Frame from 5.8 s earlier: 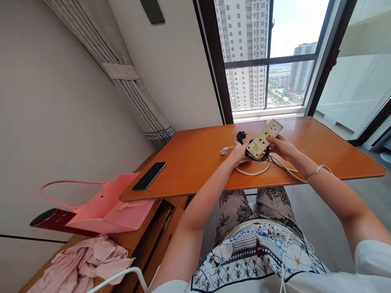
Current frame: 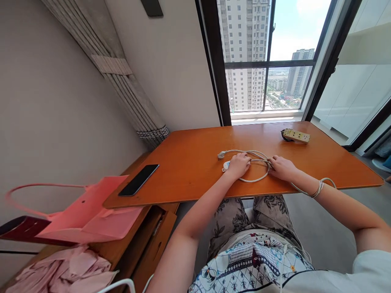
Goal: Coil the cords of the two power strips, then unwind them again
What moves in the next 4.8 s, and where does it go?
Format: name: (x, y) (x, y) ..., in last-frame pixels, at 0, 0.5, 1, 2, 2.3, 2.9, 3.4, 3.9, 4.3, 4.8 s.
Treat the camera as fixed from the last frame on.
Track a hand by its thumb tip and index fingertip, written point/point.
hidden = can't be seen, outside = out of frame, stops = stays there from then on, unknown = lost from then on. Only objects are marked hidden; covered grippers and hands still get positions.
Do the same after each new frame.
white power strip with white cord: (230, 165) (234, 161) (233, 175) (254, 192) (248, 213) (243, 212) (239, 191) (244, 207) (233, 229) (238, 225)
left hand: (248, 164)/(250, 160) (250, 155)/(251, 152) (215, 127)/(218, 138) (253, 164)/(259, 172) (242, 165)/(243, 173) (208, 146)/(215, 163) (198, 147)/(206, 162) (246, 180)/(252, 181) (257, 193)/(265, 199) (245, 172)/(247, 182)
right hand: (269, 171)/(268, 164) (271, 152)/(267, 151) (264, 167)/(261, 163) (255, 168)/(254, 164) (262, 156)/(259, 154) (251, 181)/(249, 185) (263, 180)/(254, 170) (246, 192)/(237, 182) (249, 194)/(246, 172) (250, 171)/(249, 168)

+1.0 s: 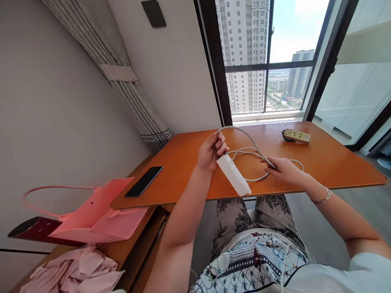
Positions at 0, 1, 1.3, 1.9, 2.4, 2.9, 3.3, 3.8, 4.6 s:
white power strip with white cord: (234, 175) (255, 190) (249, 211) (244, 211) (240, 190) (245, 205) (234, 226) (239, 223) (241, 222)
left hand: (216, 129)/(219, 139) (253, 163)/(259, 171) (242, 164)/(244, 172) (210, 147)/(216, 163) (200, 148)/(208, 162) (247, 178)/(253, 180) (257, 191)/(266, 197) (246, 171)/(248, 181) (235, 158)/(238, 175)
right hand: (265, 167)/(262, 163) (255, 167)/(254, 163) (261, 155)/(259, 154) (252, 180)/(250, 184) (264, 179)/(255, 170) (247, 191)/(238, 180) (250, 193)/(247, 172) (250, 170)/(249, 168) (257, 158)/(252, 161)

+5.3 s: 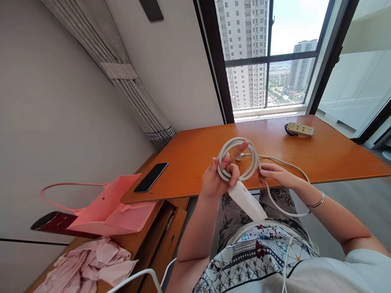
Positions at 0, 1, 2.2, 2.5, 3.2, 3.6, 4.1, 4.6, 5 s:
white power strip with white cord: (247, 202) (252, 213) (239, 207) (234, 196) (253, 210) (244, 221) (243, 216) (248, 193) (245, 188)
left hand: (213, 151)/(222, 170) (243, 167)/(253, 182) (188, 153)/(202, 164) (173, 153)/(191, 160) (245, 177)/(253, 177) (247, 180)/(252, 192) (228, 161)/(233, 176) (226, 165)/(232, 168) (237, 170)/(241, 172)
right hand: (258, 173)/(254, 178) (254, 163)/(245, 154) (264, 174)/(260, 173) (276, 165)/(268, 158) (251, 197)/(240, 177) (255, 183)/(248, 176) (264, 150)/(256, 157) (253, 188)/(248, 176) (250, 186)/(253, 178)

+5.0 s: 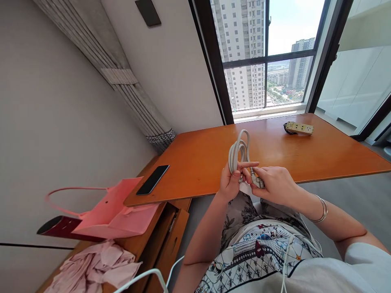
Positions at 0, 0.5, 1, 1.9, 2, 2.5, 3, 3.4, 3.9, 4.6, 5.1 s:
white power strip with white cord: (245, 187) (248, 186) (259, 202) (253, 195) (255, 192) (264, 177) (264, 167) (270, 161) (271, 161) (273, 170) (270, 172)
left hand: (236, 170)/(241, 172) (246, 177)/(250, 174) (233, 164)/(242, 172) (215, 149)/(223, 160) (214, 149)/(223, 160) (225, 148)/(234, 165) (231, 149)/(238, 169) (240, 158)/(244, 173) (252, 169)/(252, 179) (243, 157)/(261, 172) (253, 159)/(253, 176)
right hand: (250, 185)/(253, 177) (251, 189)/(255, 183) (251, 177)/(251, 148) (254, 181)/(251, 167) (252, 190)/(247, 178) (250, 184)/(248, 172) (271, 166)/(249, 160) (280, 154)/(264, 154) (279, 151)/(266, 154) (273, 160)/(267, 161) (271, 167)/(264, 162)

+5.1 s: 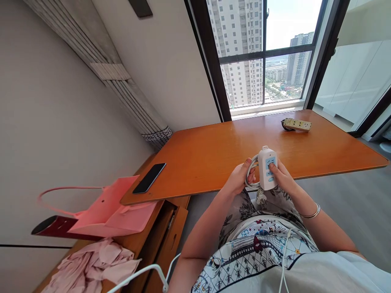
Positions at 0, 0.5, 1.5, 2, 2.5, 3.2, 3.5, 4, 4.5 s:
white power strip with white cord: (268, 168) (268, 170) (261, 171) (265, 167) (305, 146) (312, 144) stops
left hand: (250, 156)/(251, 173) (253, 158)/(255, 172) (260, 162)/(259, 161) (260, 158)/(260, 161) (253, 164)/(252, 161) (252, 166)/(253, 166) (251, 167)/(253, 166) (251, 167)/(253, 166) (258, 172)/(256, 164)
right hand: (268, 164)/(261, 159) (266, 163)/(261, 162) (263, 167)/(260, 160) (265, 164)/(261, 157) (303, 142)/(301, 145) (310, 137)/(312, 135) (312, 135)/(312, 135) (299, 139)/(296, 137) (265, 169)/(265, 163)

